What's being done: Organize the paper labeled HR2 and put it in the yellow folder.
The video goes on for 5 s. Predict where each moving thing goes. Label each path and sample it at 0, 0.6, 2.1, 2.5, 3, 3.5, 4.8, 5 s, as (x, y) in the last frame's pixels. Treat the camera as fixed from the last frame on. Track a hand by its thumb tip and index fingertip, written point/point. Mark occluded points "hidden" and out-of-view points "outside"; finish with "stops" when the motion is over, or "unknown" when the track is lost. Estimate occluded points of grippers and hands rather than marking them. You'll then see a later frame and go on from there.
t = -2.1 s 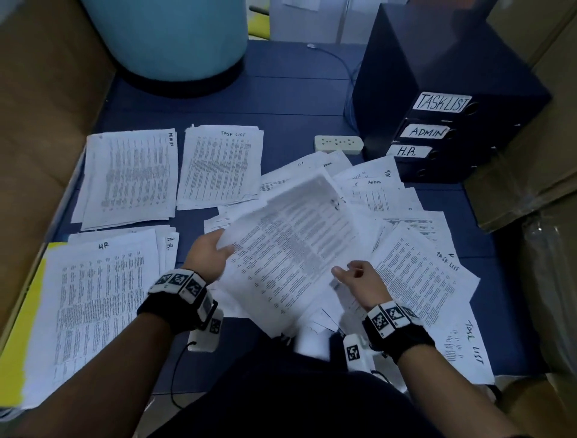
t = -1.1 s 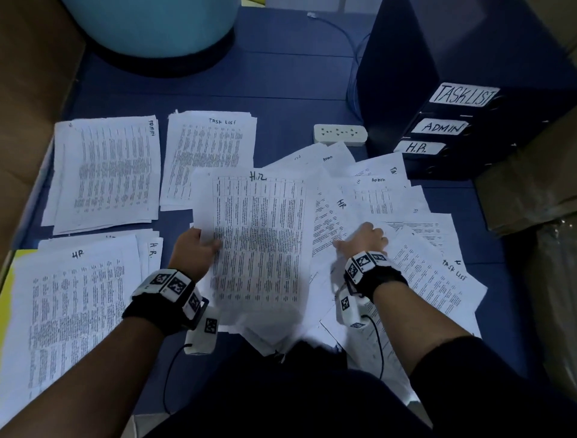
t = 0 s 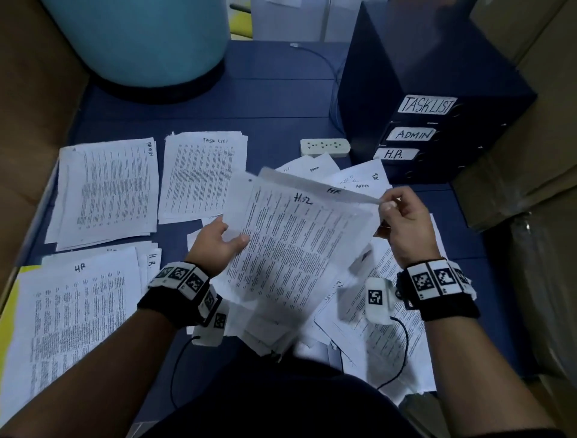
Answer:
printed sheet labeled H.R (HR2): (287, 253) (258, 261) (71, 341) stops
printed sheet labeled HR: (325, 191) (267, 173) (81, 267) stops
hole-punched sheet labeled HR: hidden hidden (291, 243) (294, 240) (293, 240) (305, 246) (366, 216) (402, 214)
left hand: (246, 234)/(238, 240) (206, 262)/(192, 241) (241, 263)/(245, 246) (262, 275)/(260, 259) (261, 275)/(261, 258) (244, 266)/(248, 248) (221, 217)/(226, 216) (204, 218)/(210, 218)
right hand: (383, 206)/(379, 206) (305, 251)/(300, 235) (324, 268)/(332, 270) (347, 251)/(370, 238) (365, 247)/(363, 240) (380, 229)/(378, 233) (418, 229)/(415, 227) (458, 233)/(456, 230)

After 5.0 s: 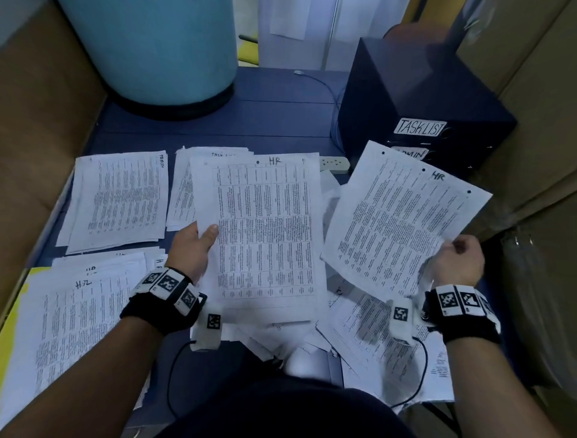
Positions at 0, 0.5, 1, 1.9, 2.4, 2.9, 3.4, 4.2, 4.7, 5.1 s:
hole-punched sheet labeled HR: (399, 226) (281, 259) (157, 293) (87, 328) (87, 328) (87, 328) (87, 328) hidden hidden hidden
hole-punched sheet labeled HR: (263, 235) (287, 181) hidden hidden hidden hidden hidden hidden hidden hidden
printed table sheet labeled HR: hidden hidden (271, 245) (271, 245) (299, 238) (304, 240) (261, 211) (112, 329) (90, 330) (90, 330)
sheet with red TASK LIST heading: hidden hidden hidden hidden hidden hidden hidden (274, 267) (274, 267) (285, 279)
left hand: (216, 222)/(221, 223) (227, 238)/(229, 230) (89, 289)/(91, 305) (200, 247)/(202, 231) (268, 260)/(265, 240) (265, 247)/(254, 219) (216, 233)/(215, 233) (50, 352)/(25, 329) (234, 264)/(228, 243) (246, 269)/(239, 253)
right hand: (452, 243)/(449, 240) (339, 233)/(332, 231) (261, 263)/(259, 269) (308, 267)/(307, 273) (338, 250)/(360, 242) (363, 231)/(364, 232) (298, 240)/(299, 236) (246, 265)/(249, 273) (323, 273)/(325, 277) (315, 280)/(331, 275)

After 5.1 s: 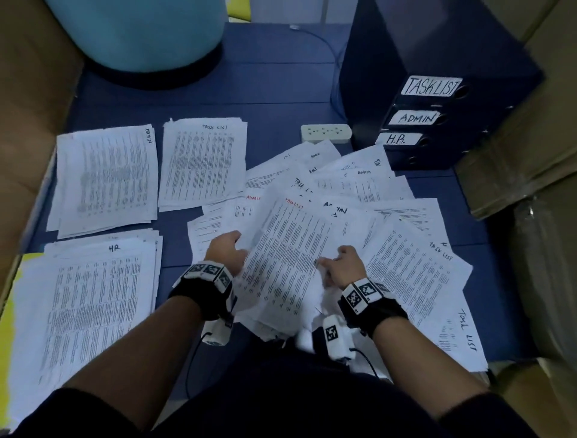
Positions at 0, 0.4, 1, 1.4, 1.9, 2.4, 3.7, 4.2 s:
sheet with red TASK LIST heading: (284, 257) (285, 247) (380, 227) (378, 234) (361, 239) (334, 248) (124, 149) (141, 124)
sheet with black TASK LIST heading: hidden hidden (276, 264) (278, 259) (273, 263) (258, 255) hidden hidden
left hand: (242, 249)/(235, 232) (236, 251)/(229, 240) (246, 255)/(230, 236) (259, 263)/(238, 245) (256, 269)/(232, 256) (224, 251)/(241, 245) (155, 204)/(147, 190) (174, 231)/(171, 217)
right hand: (314, 258)/(331, 253) (324, 248)/(330, 248) (402, 251)/(416, 255) (403, 254)/(412, 262) (390, 256)/(396, 262) (362, 255)/(371, 260) (244, 204)/(238, 199) (225, 182)/(239, 179)

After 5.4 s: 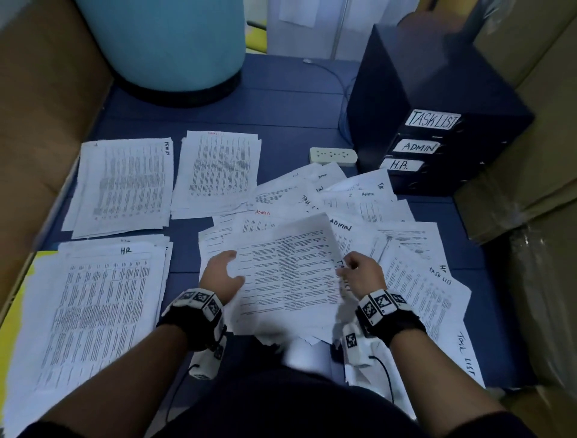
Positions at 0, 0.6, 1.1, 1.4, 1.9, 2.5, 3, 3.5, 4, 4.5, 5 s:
bunch of TASK LIST sheets: (287, 274) (290, 252) (298, 238) (311, 234) (323, 224) (304, 244) (345, 234) (300, 242) (249, 213) (215, 147) (198, 149)
left hand: (242, 276)/(234, 252) (237, 239)/(245, 236) (240, 239)/(247, 246) (234, 239)/(244, 237) (231, 236)/(239, 233) (236, 233)/(244, 234) (226, 239)/(236, 241) (234, 240)/(248, 236) (222, 239)/(215, 223) (180, 214)/(177, 207) (191, 230)/(191, 221)
right hand: (344, 271)/(347, 272) (352, 218)/(361, 213) (347, 249)/(345, 238) (362, 239)/(358, 237) (391, 240)/(385, 231) (357, 246)/(352, 238) (413, 248)/(414, 260) (353, 249)/(347, 239) (307, 225)/(315, 218) (274, 201)/(269, 197) (241, 186)/(250, 189)

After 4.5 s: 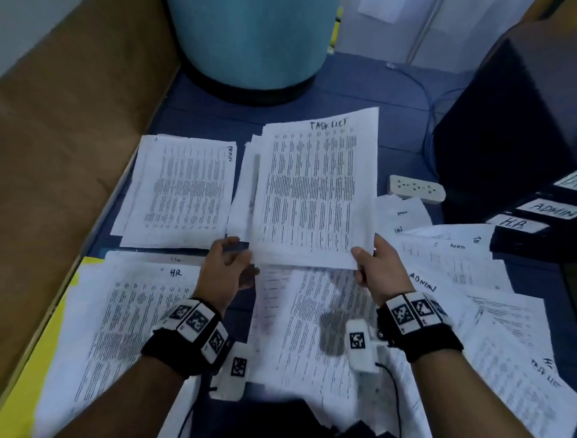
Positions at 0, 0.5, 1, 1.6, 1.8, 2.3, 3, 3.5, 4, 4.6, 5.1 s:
bunch of TASK LIST sheets: (314, 190) (280, 177) (292, 203) stops
bunch of ADMIN sheets with red heading: (316, 334) (316, 334) (331, 323) (384, 329) (394, 331) (402, 327) (480, 325) (407, 310) (493, 313) (396, 317) (310, 300)
left hand: (245, 250)/(241, 239) (249, 262)/(252, 254) (292, 304)/(289, 284) (311, 324)/(310, 301) (321, 321)/(333, 306) (325, 307)/(337, 293) (306, 296)/(320, 280) (337, 307)/(331, 283) (308, 291)/(315, 281) (335, 313)/(340, 293) (262, 310)/(256, 281)
right hand: (355, 249)/(350, 243) (311, 216)/(320, 221) (381, 332)/(394, 330) (434, 359)/(429, 351) (442, 356)/(434, 355) (455, 353)/(448, 342) (556, 373)/(556, 376) (442, 341)/(433, 333) (508, 354)/(502, 351) (425, 354)/(416, 332) (348, 335)/(368, 298)

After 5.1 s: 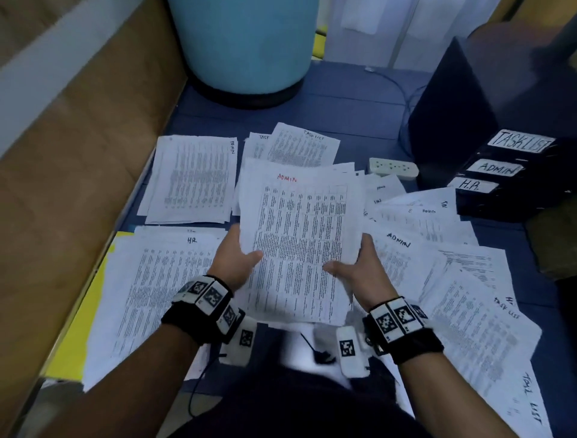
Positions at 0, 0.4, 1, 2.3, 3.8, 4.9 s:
bunch of TASK LIST sheets: (302, 149) (302, 149) (302, 149) (273, 179) (304, 221) (270, 179)
bunch of ADMIN sheets with red heading: (298, 242) (238, 214) (195, 181) stops
stack of TASK LIST papers: (255, 149) (255, 149) (255, 149) (269, 170) (300, 213) (265, 172)
left hand: (261, 250)/(255, 230) (195, 228)/(187, 205) (173, 211)/(171, 193) (239, 222)/(248, 194) (255, 219)/(249, 203) (234, 215)/(229, 197)
right hand: (327, 262)/(343, 237) (274, 229)/(270, 220) (214, 183)/(226, 190) (298, 191)/(314, 188) (334, 231)/(347, 212) (297, 203)/(303, 205)

